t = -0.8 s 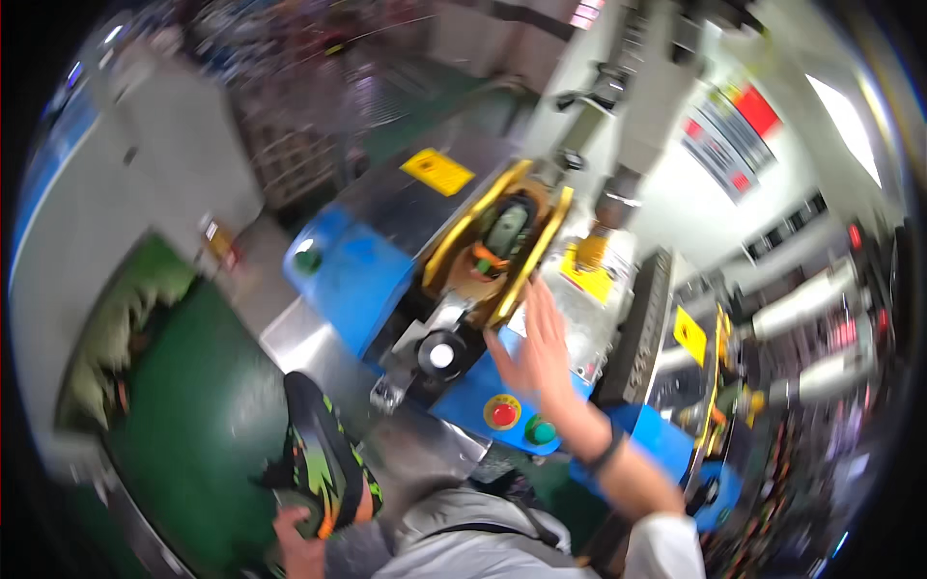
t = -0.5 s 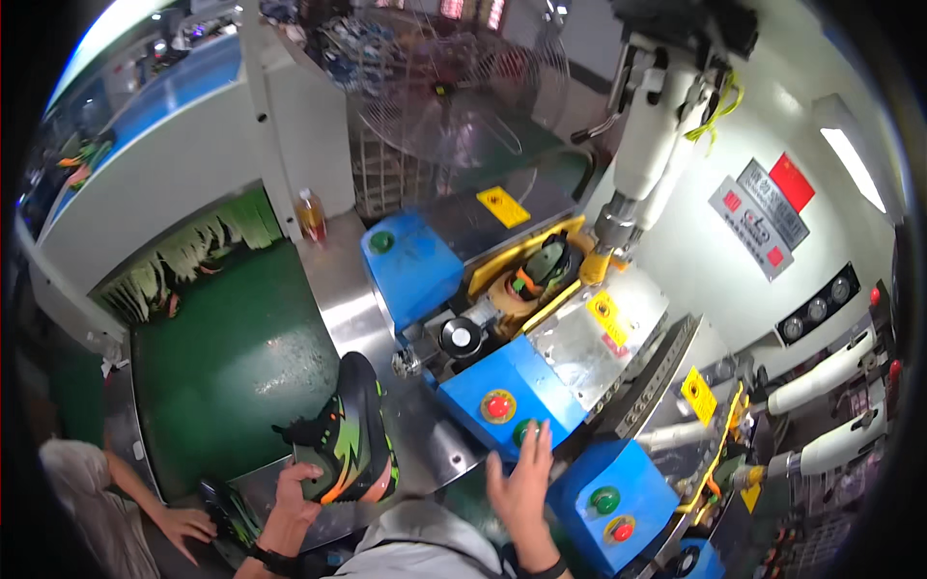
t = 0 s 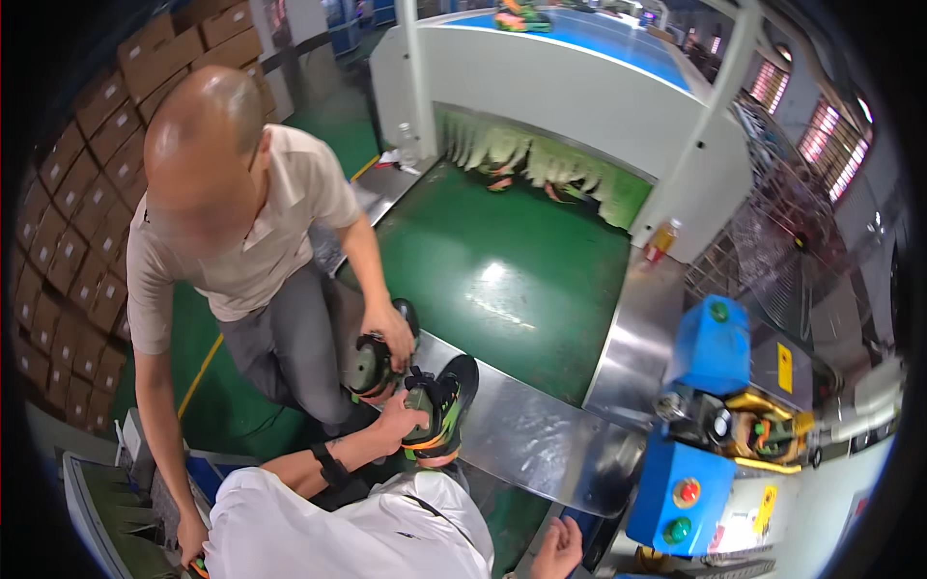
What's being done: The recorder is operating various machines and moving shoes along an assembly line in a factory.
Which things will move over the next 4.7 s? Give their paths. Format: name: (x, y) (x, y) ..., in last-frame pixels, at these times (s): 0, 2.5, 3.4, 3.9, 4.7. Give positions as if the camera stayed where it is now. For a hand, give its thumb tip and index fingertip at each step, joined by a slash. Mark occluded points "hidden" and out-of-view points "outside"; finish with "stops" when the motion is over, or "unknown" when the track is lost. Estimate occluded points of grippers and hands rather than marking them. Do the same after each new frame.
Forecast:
black sneaker with green and orange accents: (440, 411) (363, 354) stops
left hand: (427, 425)/(429, 404) (420, 376)/(411, 360) unknown
right hand: (555, 528)/(564, 518) (542, 386)/(551, 383) stops

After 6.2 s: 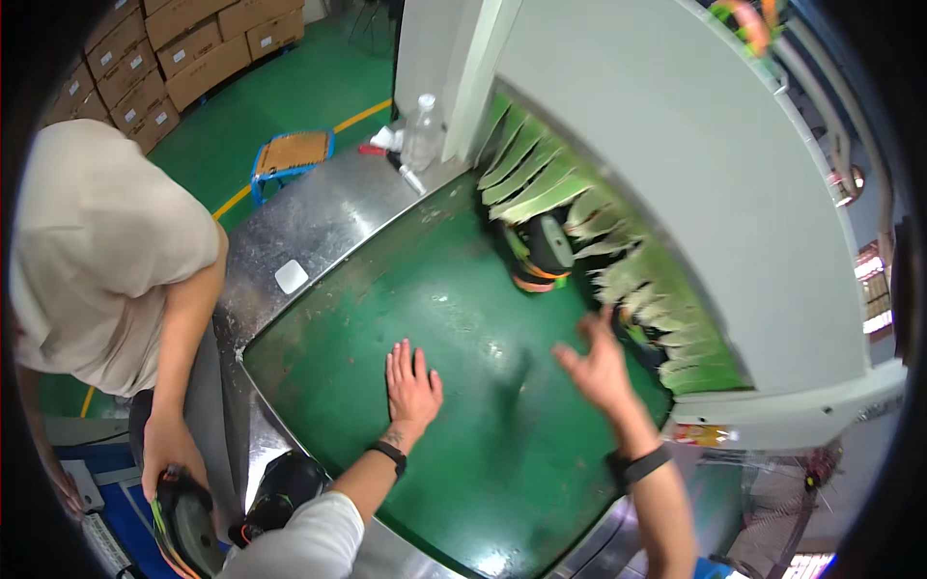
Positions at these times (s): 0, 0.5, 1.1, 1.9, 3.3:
black sneaker with green and orange accents: (537, 252) (512, 318) outside hidden hidden
left hand: (433, 372)/(417, 349) (432, 377)/(417, 353) outside unknown
right hand: (559, 350)/(584, 320) (528, 346)/(554, 321) outside unknown

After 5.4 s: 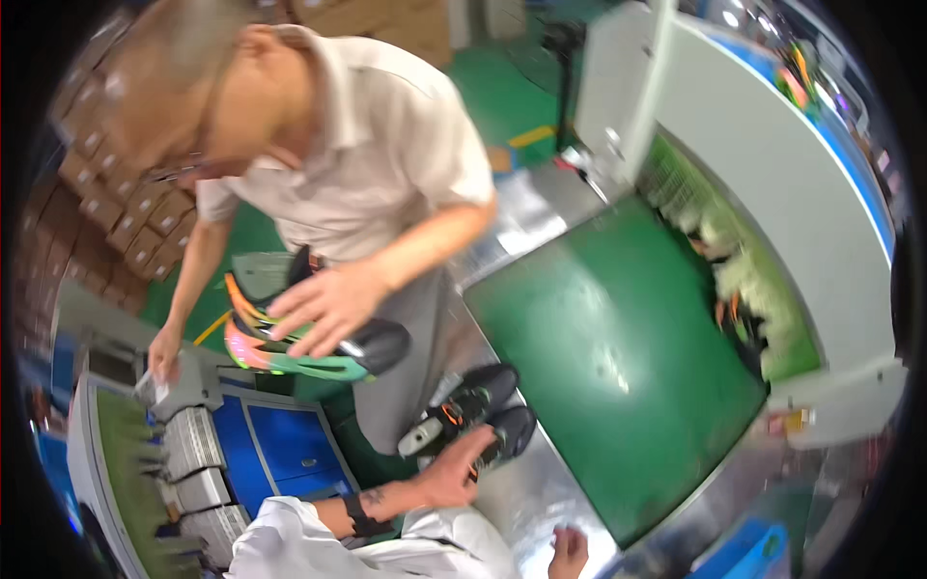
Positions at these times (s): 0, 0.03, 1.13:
black sneaker with green and orange accents: (497, 439) (500, 437) (524, 406)
left hand: (481, 481)/(495, 440) (491, 477)/(505, 436) (619, 339)/(623, 317)
right hand: (559, 534)/(565, 528) (560, 532)/(565, 525) (750, 347)/(753, 350)

